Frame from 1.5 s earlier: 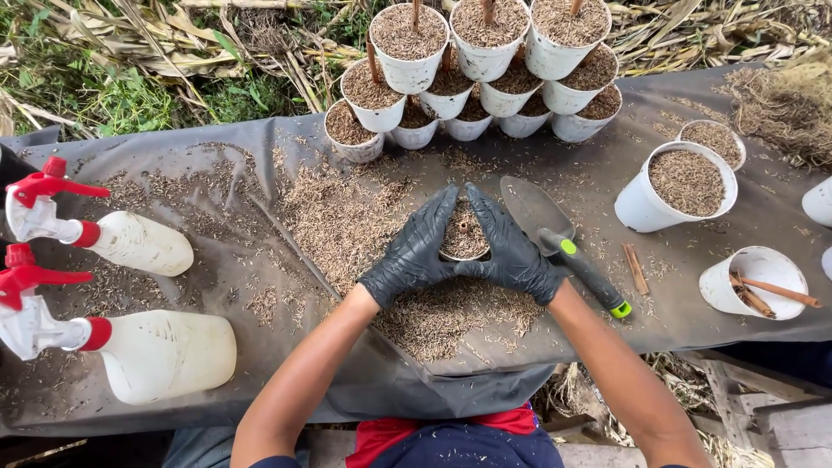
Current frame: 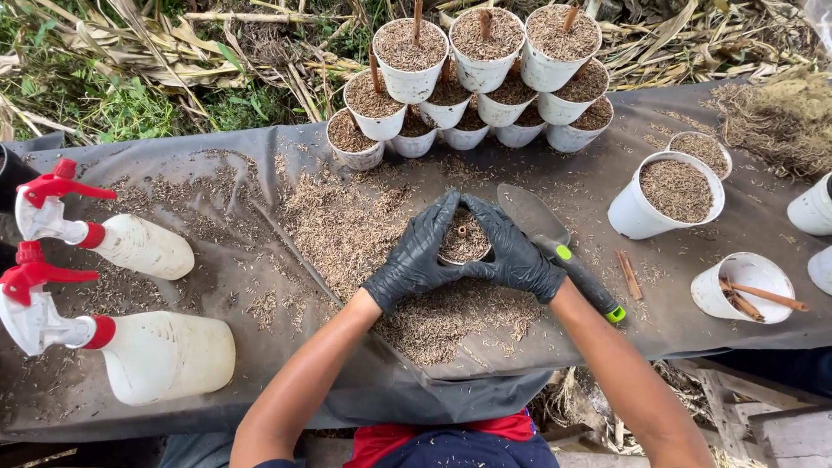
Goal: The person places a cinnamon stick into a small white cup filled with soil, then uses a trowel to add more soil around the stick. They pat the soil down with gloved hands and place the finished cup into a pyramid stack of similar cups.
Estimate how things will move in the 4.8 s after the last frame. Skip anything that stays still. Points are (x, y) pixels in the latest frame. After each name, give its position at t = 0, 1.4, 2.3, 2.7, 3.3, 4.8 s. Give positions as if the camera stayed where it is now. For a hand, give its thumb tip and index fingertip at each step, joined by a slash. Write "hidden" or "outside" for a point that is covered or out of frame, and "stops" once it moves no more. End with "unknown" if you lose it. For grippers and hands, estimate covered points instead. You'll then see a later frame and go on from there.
left hand: (485, 270)/(461, 191) (479, 268)/(468, 193) (462, 273)/(444, 203) (445, 279)/(415, 219) (454, 291)/(426, 222) (481, 274)/(473, 210)
right hand: (447, 274)/(457, 195) (446, 280)/(462, 210) (454, 268)/(486, 198) (481, 256)/(489, 215) (469, 272)/(495, 216) (451, 276)/(469, 222)

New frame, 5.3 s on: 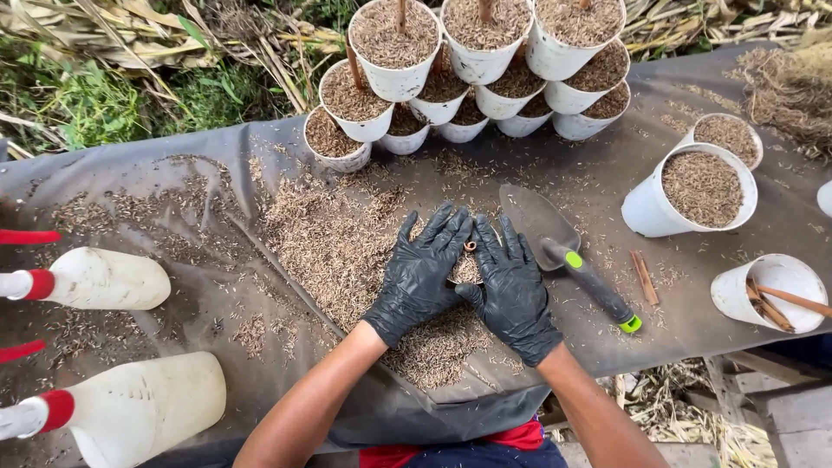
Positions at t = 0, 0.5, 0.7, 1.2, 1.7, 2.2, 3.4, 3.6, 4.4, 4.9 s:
left hand: (476, 293)/(477, 225) (465, 296)/(475, 219) (475, 300)/(460, 212) (469, 308)/(427, 235) (484, 311)/(462, 240) (470, 311)/(467, 238) (461, 315)/(461, 251) (462, 308)/(459, 250) (475, 314)/(451, 233) (477, 304)/(467, 229)
right hand: (449, 294)/(469, 230) (450, 289)/(469, 232) (451, 294)/(490, 219) (480, 278)/(501, 219) (457, 302)/(486, 245) (450, 308)/(476, 244) (450, 319)/(467, 266) (461, 307)/(465, 263) (465, 302)/(482, 234) (475, 302)/(464, 238)

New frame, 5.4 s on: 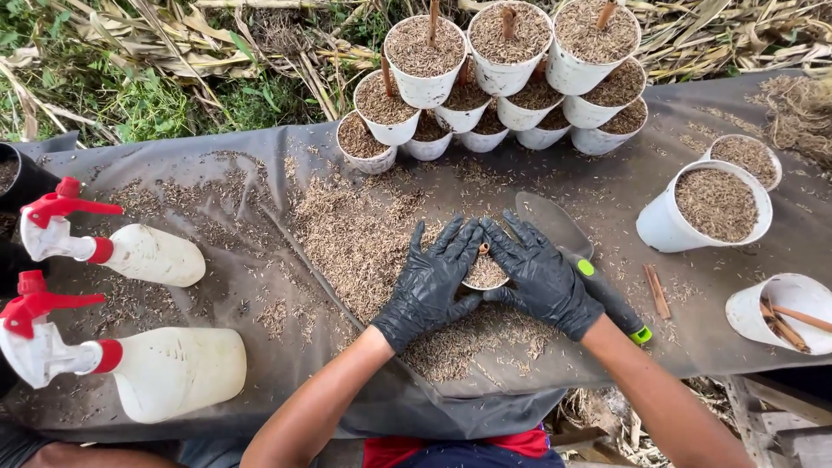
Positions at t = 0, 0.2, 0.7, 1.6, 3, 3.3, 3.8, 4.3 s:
left hand: (452, 270)/(434, 248) (488, 303)/(485, 230) (359, 281)/(369, 266) outside (422, 428)/(409, 443) (428, 437)/(419, 443) (418, 425)/(416, 426) (422, 439)/(417, 437)
right hand: (479, 302)/(478, 235) (485, 299)/(481, 234) (656, 310)/(650, 301) outside (565, 461)/(562, 455) (566, 453)/(558, 451) (548, 441)/(553, 450) (572, 458)/(566, 459)

